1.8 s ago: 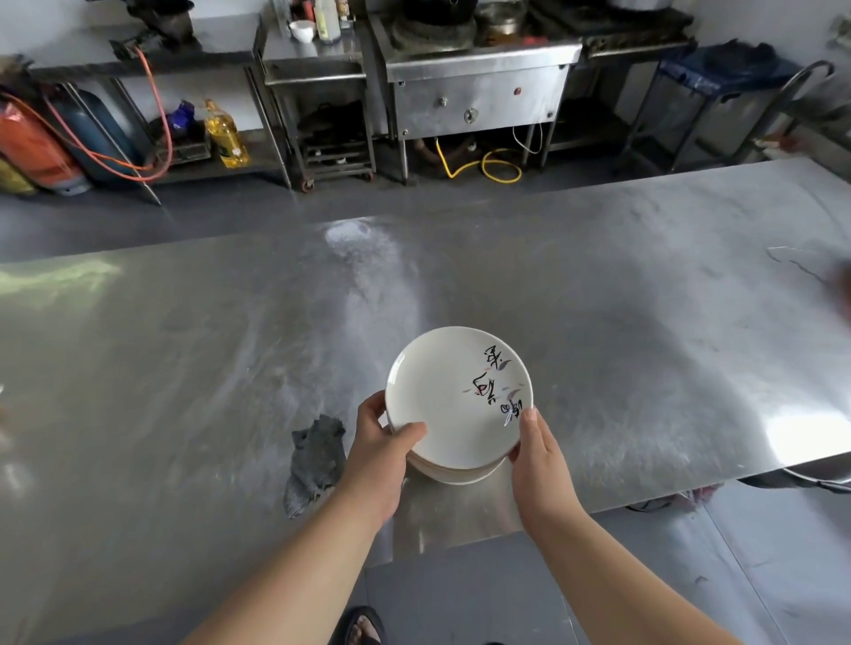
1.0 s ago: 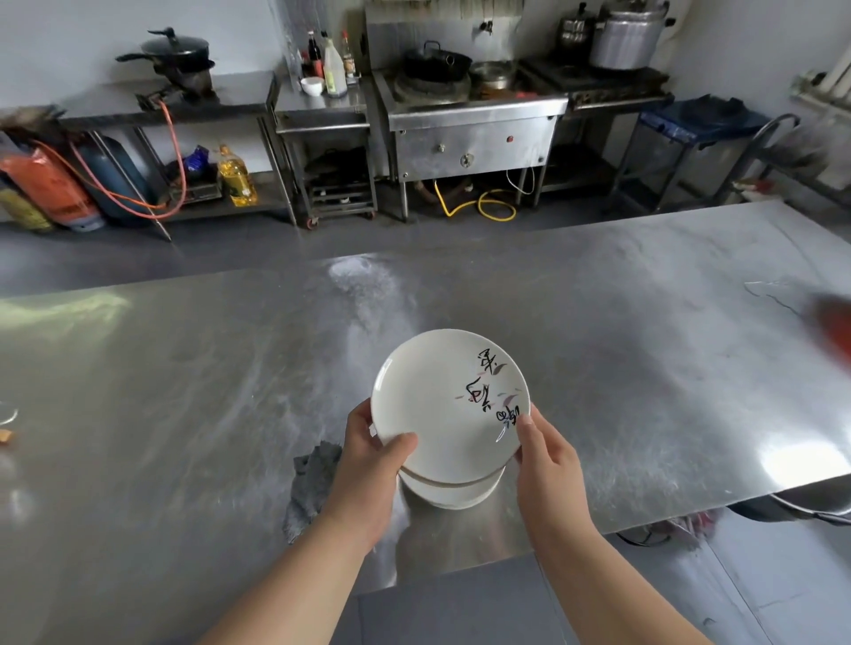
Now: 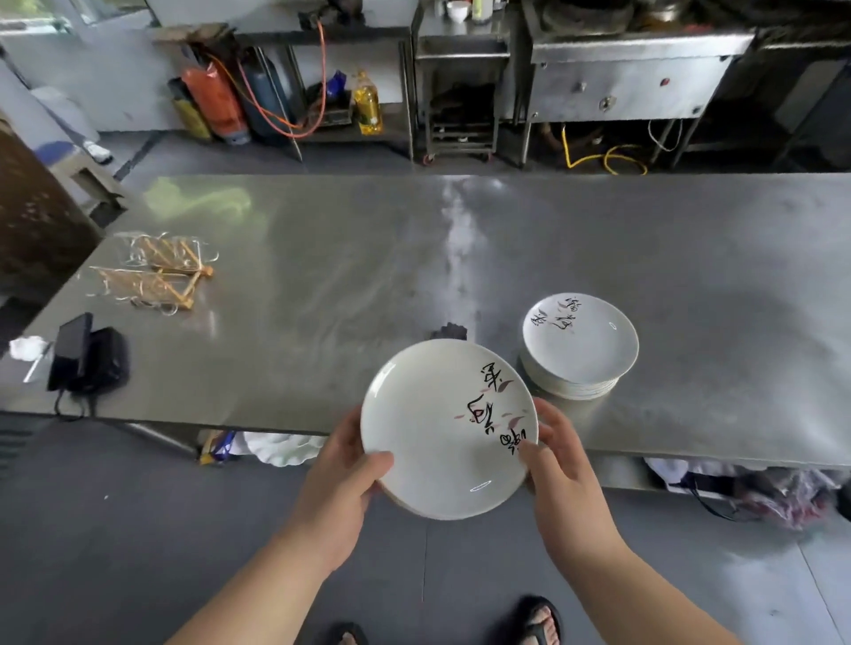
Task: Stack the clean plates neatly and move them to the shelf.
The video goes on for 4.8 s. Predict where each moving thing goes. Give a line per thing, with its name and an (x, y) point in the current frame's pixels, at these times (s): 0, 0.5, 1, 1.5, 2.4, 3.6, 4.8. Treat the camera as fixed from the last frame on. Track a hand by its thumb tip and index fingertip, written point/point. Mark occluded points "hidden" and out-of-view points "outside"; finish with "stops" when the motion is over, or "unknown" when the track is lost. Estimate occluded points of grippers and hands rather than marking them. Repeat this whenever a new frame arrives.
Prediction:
stack of white plates with calligraphy: (449, 428) (335, 524) (401, 546) (439, 511) (441, 443) (438, 432) (422, 449)
left hand: (395, 468)/(395, 412) (291, 560)/(296, 479) (371, 574)/(367, 520) (413, 527)/(409, 490) (423, 449)/(419, 427) (422, 441)/(420, 421) (393, 463)/(399, 419)
right hand: (521, 450)/(519, 401) (412, 551)/(416, 504) (452, 566)/(456, 533) (473, 523)/(471, 501) (466, 448)/(464, 438) (459, 439)/(460, 427) (492, 453)/(506, 425)

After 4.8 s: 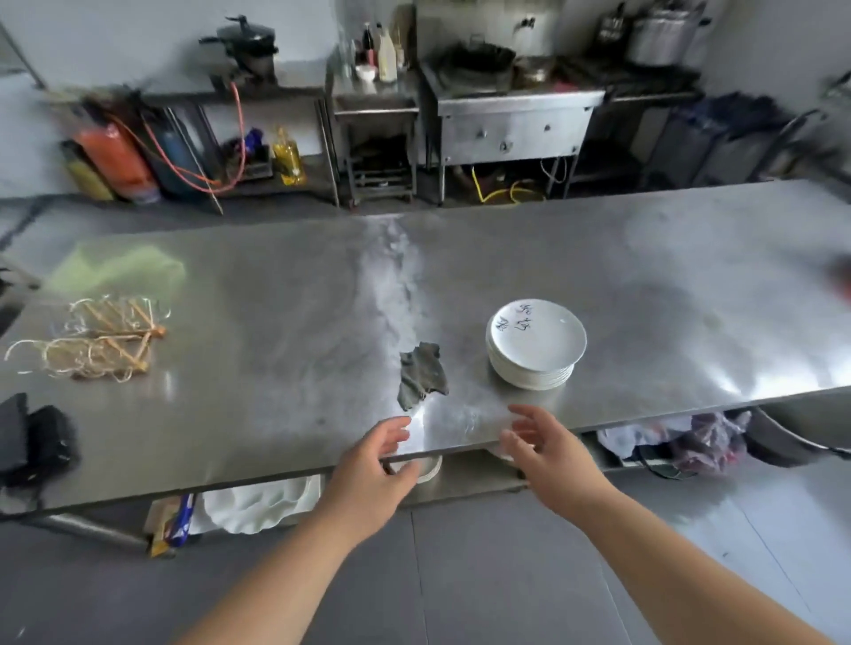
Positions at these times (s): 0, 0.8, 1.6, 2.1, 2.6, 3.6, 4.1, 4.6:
stack of white plates with calligraphy: (536, 342) (536, 342) (519, 356) (518, 358) (521, 364) (412, 561) (422, 557) (420, 489)
left hand: (416, 463)/(412, 422) (493, 359)/(479, 341) (509, 351)/(491, 335) (507, 352)/(496, 340) (508, 354)/(495, 336) (357, 571)/(340, 518) (385, 570)/(371, 531) (393, 510)/(386, 485)
right hand: (501, 433)/(505, 409) (575, 363)/(580, 342) (580, 342)/(573, 327) (574, 344)/(567, 332) (578, 355)/(562, 336) (452, 573)/(442, 523) (457, 561)/(448, 525) (447, 507)/(440, 485)

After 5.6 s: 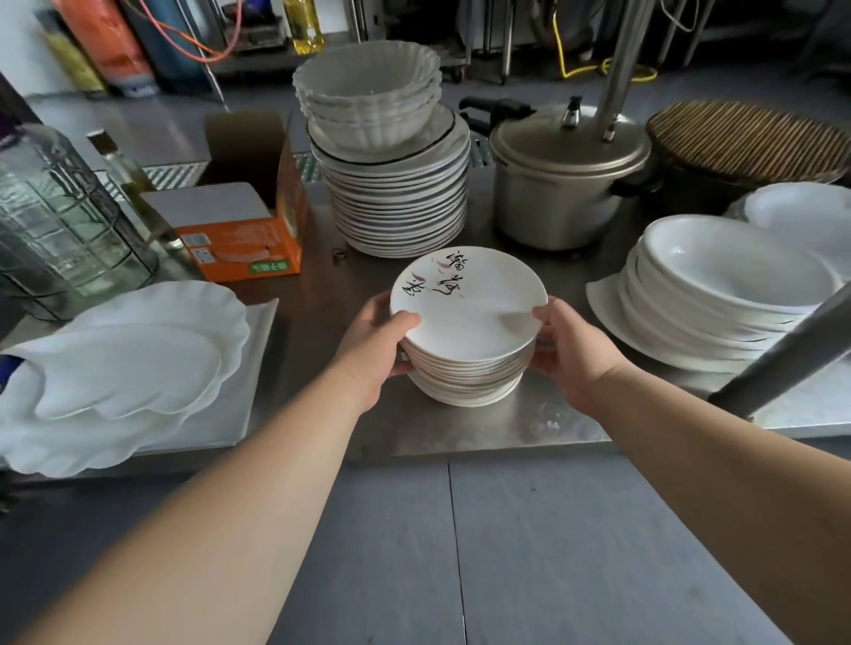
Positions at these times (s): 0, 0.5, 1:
right hand: (534, 315)/(512, 311) (527, 307)/(510, 300) (516, 301)/(500, 292)

